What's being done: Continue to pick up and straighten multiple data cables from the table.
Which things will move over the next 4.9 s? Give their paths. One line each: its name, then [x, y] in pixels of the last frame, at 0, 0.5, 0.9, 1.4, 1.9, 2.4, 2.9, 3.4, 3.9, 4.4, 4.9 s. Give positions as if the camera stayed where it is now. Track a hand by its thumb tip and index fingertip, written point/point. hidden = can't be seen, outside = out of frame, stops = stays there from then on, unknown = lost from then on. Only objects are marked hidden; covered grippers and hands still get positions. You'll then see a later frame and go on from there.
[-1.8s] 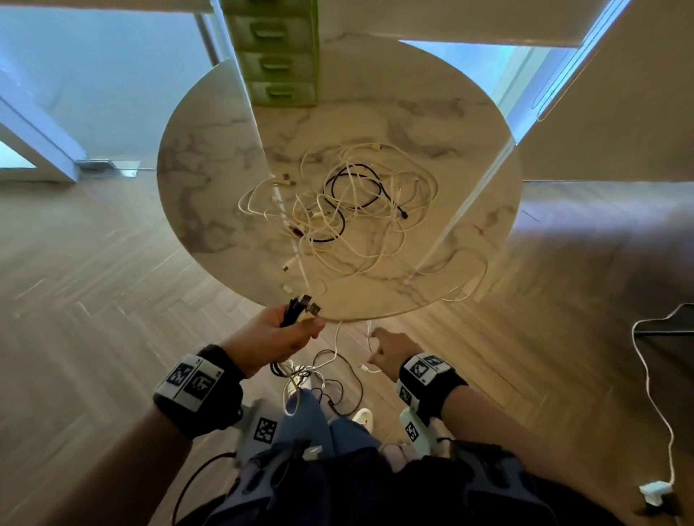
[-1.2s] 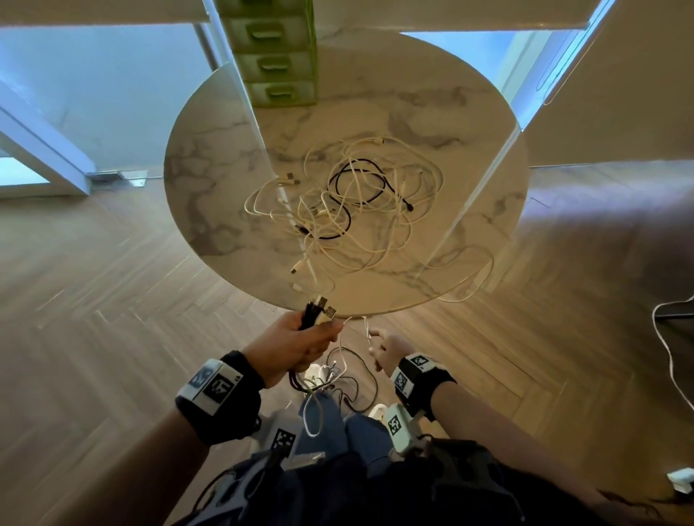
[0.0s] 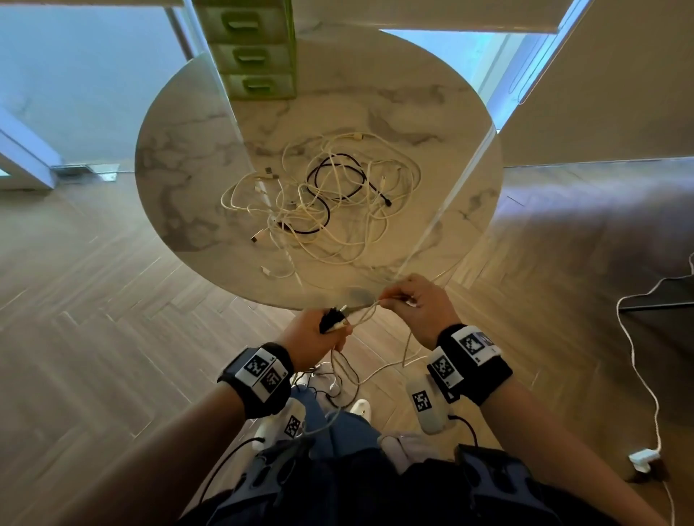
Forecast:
bundle of black and white data cables: [329, 338] [335, 329] [331, 318] [313, 305] [332, 326] [326, 319] [328, 330] [316, 295] [330, 313] [306, 286] [309, 311]
white data cable: [374, 308] [364, 307] [365, 303] [364, 338] [384, 319] [366, 342] [363, 320] [382, 350] [359, 295] [392, 349] [408, 364]
left hand: [350, 327]/[344, 341] [358, 308]/[359, 326] [350, 292]/[357, 308] [320, 266]/[328, 279] [367, 296]/[352, 324] [359, 295]/[354, 291] [357, 302]/[359, 300] [327, 250]/[328, 256] [343, 267]/[345, 275] [308, 243]/[316, 250] [335, 272]/[319, 289]
right hand: [380, 301]/[379, 299] [369, 303]/[352, 296] [353, 300]/[370, 292] [384, 336]/[368, 330] [402, 318]/[389, 309] [379, 338]/[367, 337] [360, 320]/[362, 321] [393, 367]/[391, 367] [366, 301]/[355, 290] [412, 332]/[393, 327] [433, 352]/[421, 355]

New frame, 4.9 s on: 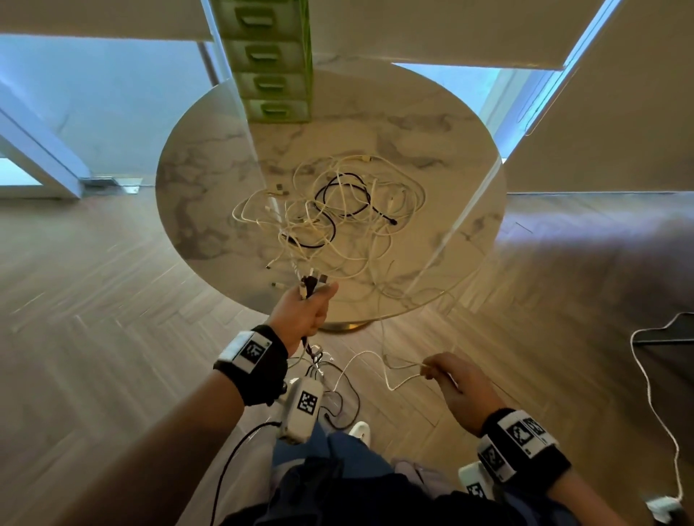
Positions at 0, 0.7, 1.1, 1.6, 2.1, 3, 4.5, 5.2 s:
bundle of black and white data cables: [308, 320] [284, 344] [349, 347] [363, 345] [347, 334] [313, 346] [243, 265] [240, 225]
tangle of white and black cables: [334, 213] [334, 213] [334, 213] [334, 213] [334, 213] [334, 213] [334, 213] [355, 208]
white data cable: [403, 380] [419, 391] [423, 379] [433, 370] [401, 394] hidden hidden hidden
left hand: [335, 284]/[318, 299] [316, 310]/[300, 323] [389, 316]/[375, 343] [398, 331]/[392, 334] [373, 305]/[373, 313] [347, 340]/[352, 337] [282, 255]/[255, 264] [268, 210]/[257, 220]
right hand: [430, 369]/[417, 371] [442, 362]/[429, 365] [449, 350]/[434, 352] [465, 349]/[450, 348] [424, 386]/[407, 386] [308, 378]/[319, 282] [288, 263]/[284, 264] [339, 274]/[334, 268]

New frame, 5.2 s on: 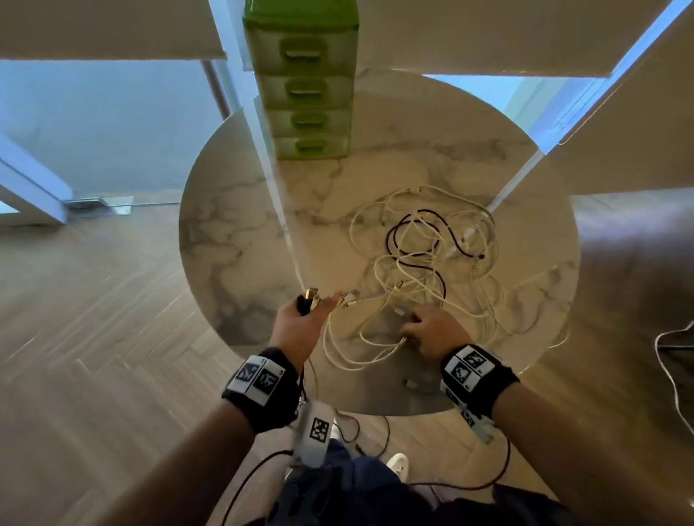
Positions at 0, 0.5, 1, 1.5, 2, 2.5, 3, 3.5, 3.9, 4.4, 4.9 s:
bundle of black and white data cables: [307, 320] [332, 322] [333, 321] [333, 321] [334, 320] [337, 321] [342, 329] [347, 341] [330, 345] [310, 386] [337, 426]
tangle of white and black cables: [418, 266] [422, 267] [422, 269] [383, 246] [340, 239] [359, 250] stops
white data cable: hidden hidden hidden hidden hidden hidden hidden hidden hidden [400, 334] [392, 361]
left hand: [336, 294]/[329, 314] [349, 307]/[336, 311] [347, 307]/[334, 315] [350, 311]/[334, 314] [352, 313]/[339, 312] [353, 319]/[336, 316] [360, 323]/[343, 323] [365, 331]/[350, 335] [357, 335]/[348, 332] [333, 342]/[319, 347] [349, 362]/[363, 360]
right hand: [410, 350]/[404, 343] [415, 323]/[416, 307] [494, 312]/[523, 293] [406, 275]/[406, 265] [379, 244]/[364, 233] [498, 271]/[500, 240] [537, 302]/[539, 289] [497, 257]/[493, 255] [443, 245]/[413, 213] [414, 320]/[400, 303] [388, 363]/[380, 371]

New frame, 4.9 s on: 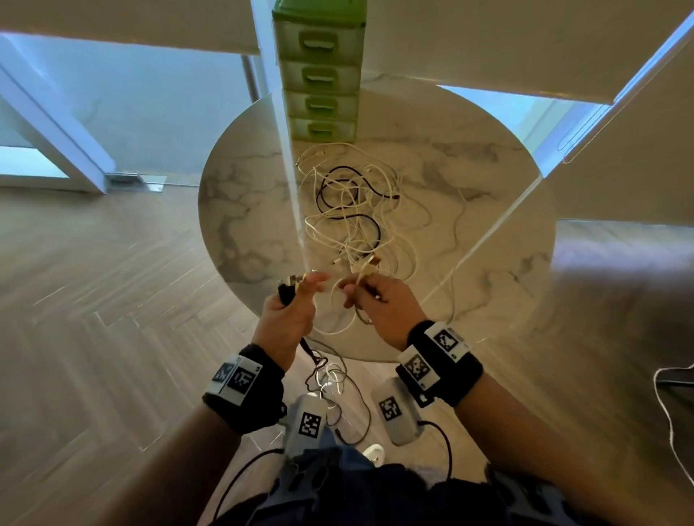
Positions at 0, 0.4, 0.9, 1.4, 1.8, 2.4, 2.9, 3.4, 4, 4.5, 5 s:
bundle of black and white data cables: [298, 325] [328, 341] [337, 352] [343, 358] [364, 324] [370, 325] [374, 313] [371, 292] [382, 321] [372, 326] [384, 352]
white data cable: [352, 284] [382, 302] [377, 359] [397, 342] [400, 350] [401, 312] [412, 353] [402, 353] [417, 308] [443, 383] [439, 396]
left hand: [314, 274]/[328, 279] [367, 297]/[338, 322] [343, 295]/[349, 330] [374, 335]/[366, 351] [389, 291]/[397, 298] [399, 295]/[407, 305] [402, 278]/[406, 285] [392, 253]/[401, 257] [415, 290]/[417, 295] [402, 295]/[399, 304] [430, 345]/[396, 346]
right hand: [349, 286]/[341, 291] [383, 315]/[374, 330] [388, 380]/[388, 374] [377, 328]/[378, 328] [421, 382]/[406, 373] [400, 322]/[390, 326] [416, 389]/[410, 385] [415, 365]/[402, 367] [423, 314]/[413, 311] [456, 397]/[443, 399] [450, 417]/[440, 408]

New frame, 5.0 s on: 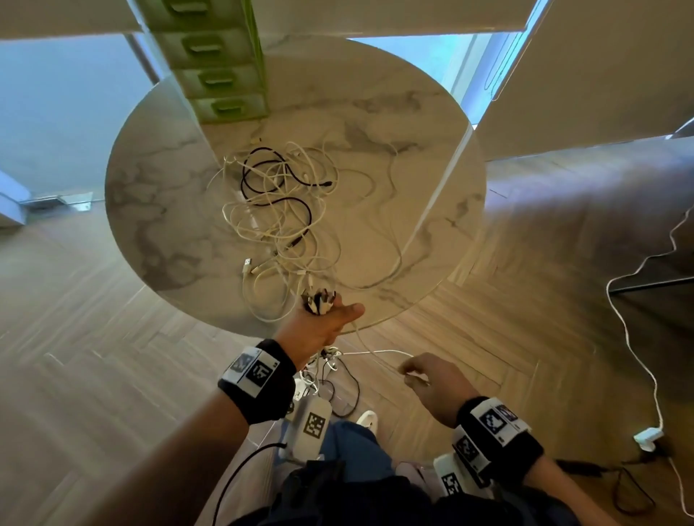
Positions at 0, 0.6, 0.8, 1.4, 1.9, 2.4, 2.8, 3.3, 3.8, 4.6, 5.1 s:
bundle of black and white data cables: [319, 328] [340, 422] [343, 370] [332, 350] [366, 368] [369, 353] [356, 286] [339, 341] [343, 424] [259, 369] [157, 333]
left hand: [364, 309]/[328, 319] [373, 350]/[377, 336] [391, 370]/[375, 373] [375, 319]/[342, 361] [383, 361]/[380, 363] [412, 340]/[406, 343] [437, 263]/[371, 289] [363, 321]/[362, 335] [363, 368]/[360, 344] [288, 327]/[281, 354] [178, 286]/[163, 308]
right hand: [405, 373]/[396, 367] [336, 365]/[318, 326] [344, 392]/[345, 306] [342, 392]/[340, 401] [375, 387]/[368, 384] [395, 350]/[393, 348] [389, 397]/[389, 397] [403, 331]/[397, 309] [329, 352]/[313, 348] [296, 335]/[291, 331] [277, 331]/[276, 306]

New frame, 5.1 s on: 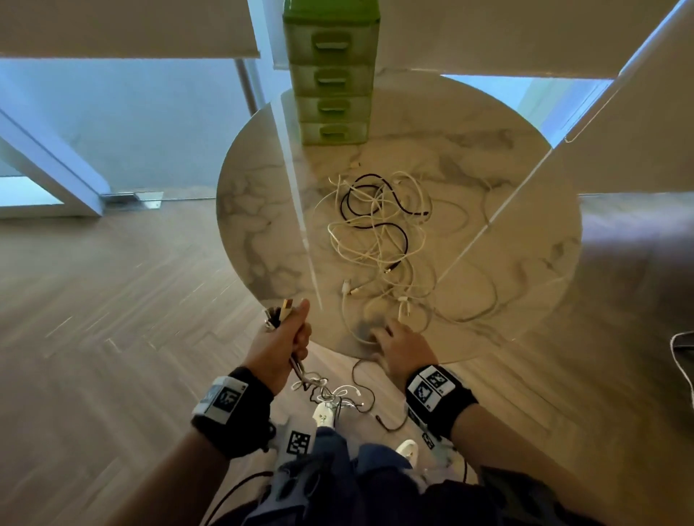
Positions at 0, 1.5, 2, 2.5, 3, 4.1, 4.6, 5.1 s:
bundle of black and white data cables: [288, 345] [351, 320] [378, 298] [360, 287] [369, 291] [395, 305] [384, 288] [432, 342]
white data cable: [374, 331] [408, 325] [408, 326] [400, 335] [411, 320] [425, 332] [451, 340] [498, 424]
left hand: [307, 301]/[296, 321] [386, 312]/[385, 321] [414, 284]/[425, 287] [388, 264]/[399, 265] [398, 264]/[408, 265] [433, 286]/[444, 295] [415, 250]/[420, 264] [476, 333]/[453, 336]
right hand: [373, 352]/[370, 328] [405, 304]/[399, 296] [412, 351]/[403, 329] [421, 376]/[411, 375] [427, 345]/[413, 343] [424, 347]/[425, 336] [453, 345]/[442, 346] [491, 362]/[485, 337]

